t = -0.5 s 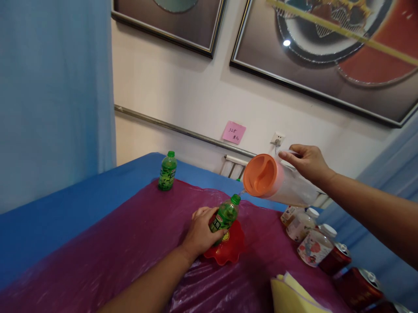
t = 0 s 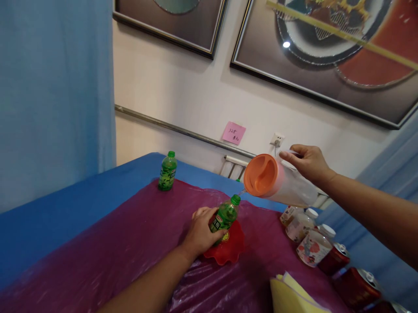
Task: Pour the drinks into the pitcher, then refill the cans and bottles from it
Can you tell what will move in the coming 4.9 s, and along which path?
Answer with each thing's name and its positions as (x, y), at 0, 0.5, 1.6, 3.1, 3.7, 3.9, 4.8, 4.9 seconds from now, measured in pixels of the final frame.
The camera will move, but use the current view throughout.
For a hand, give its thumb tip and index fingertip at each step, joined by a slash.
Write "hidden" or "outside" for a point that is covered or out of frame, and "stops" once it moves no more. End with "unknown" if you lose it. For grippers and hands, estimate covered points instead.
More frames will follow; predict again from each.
clear pitcher with orange lid: (281, 182) (281, 182) (282, 182) (279, 183) (279, 183) (279, 183) (274, 191) (270, 192)
right hand: (278, 153)/(300, 163) (278, 153)/(300, 163) (277, 153)/(302, 162) (275, 154)/(298, 163) (275, 154)/(297, 163) (274, 155)/(298, 163) (277, 163)/(295, 175) (277, 166)/(294, 178)

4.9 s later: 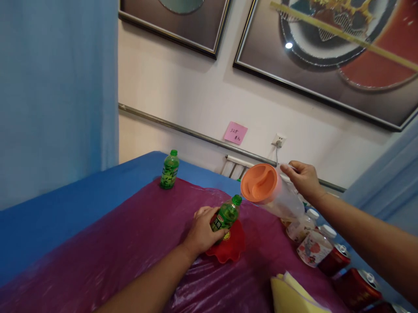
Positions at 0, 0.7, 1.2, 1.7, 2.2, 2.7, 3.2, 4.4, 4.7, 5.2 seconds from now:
clear pitcher with orange lid: (272, 191) (266, 205) stops
green plastic tea bottle: (227, 217) (224, 217) (225, 215) (228, 216) (288, 223) (347, 260) (342, 264) stops
green plastic tea bottle: (170, 170) (170, 170) (170, 170) (170, 170) (170, 170) (170, 170) (170, 170) (168, 173) (210, 173) (229, 221)
left hand: (225, 232)/(223, 209) (224, 229)/(222, 207) (226, 226)/(221, 206) (231, 227)/(223, 207) (230, 220)/(225, 202) (229, 215)/(224, 207) (226, 216)/(224, 210) (220, 225)/(222, 221) (208, 209)/(197, 193) (229, 231)/(227, 210)
right hand: (280, 166)/(296, 178) (291, 190)/(288, 201) (298, 208)/(289, 215) (237, 232)/(247, 205) (282, 228)/(294, 215) (337, 252)/(359, 257) (350, 262)/(376, 263) (163, 168)/(171, 153) (208, 176)/(224, 154) (236, 222)/(254, 199)

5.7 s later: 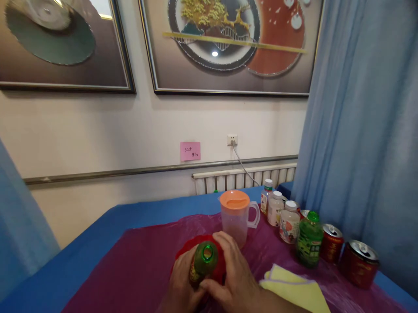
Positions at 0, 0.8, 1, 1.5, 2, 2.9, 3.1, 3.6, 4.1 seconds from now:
clear pitcher with orange lid: (234, 218) (238, 220) (236, 209) (226, 197) (221, 199) (219, 202) stops
green plastic tea bottle: (202, 264) (194, 252) (193, 253) (193, 259) stops
left hand: (210, 280)/(200, 252) (196, 263)/(188, 243) (196, 265)/(189, 243) (198, 273)/(194, 247) stops
right hand: (207, 284)/(216, 240) (252, 197)/(257, 211) (246, 185)/(253, 197) (217, 171)/(234, 175) (208, 178)/(226, 178) (203, 183)/(222, 180) stops

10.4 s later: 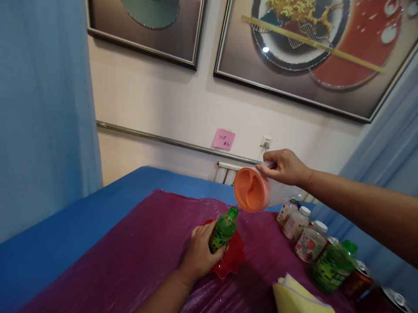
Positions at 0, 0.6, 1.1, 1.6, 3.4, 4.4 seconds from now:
clear pitcher with orange lid: (261, 188) (256, 188) (255, 189) (254, 189) (260, 216) (267, 212)
green plastic tea bottle: (223, 231) (223, 232) (223, 232) (224, 232) (221, 228) (265, 241)
left hand: (221, 247)/(221, 221) (222, 248)/(221, 222) (221, 248)/(221, 222) (221, 248)/(221, 222) (220, 241)/(217, 219) (232, 248)/(229, 220)
right hand: (257, 168)/(276, 169) (254, 171)/(271, 171) (253, 171)/(269, 172) (252, 172)/(268, 173) (285, 204)/(281, 217) (261, 256)/(272, 222)

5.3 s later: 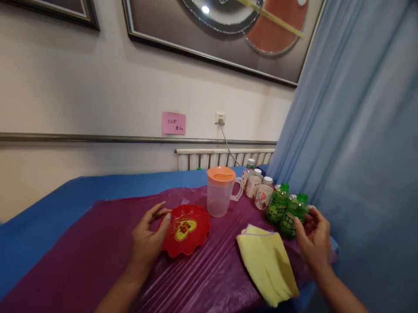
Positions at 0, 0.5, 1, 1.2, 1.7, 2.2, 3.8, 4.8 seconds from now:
left hand: (170, 213)/(164, 203) (147, 210)/(90, 191) (142, 194)/(94, 177) (145, 197)/(101, 179) (147, 201)/(111, 182) (148, 200)/(111, 182) (80, 265)/(62, 259) (132, 212)/(124, 203)
right hand: (295, 218)/(312, 205) (228, 198)/(260, 172) (213, 189)/(234, 166) (214, 190)/(235, 167) (210, 192)/(226, 167) (210, 192)/(224, 167) outside (237, 183)/(237, 189)

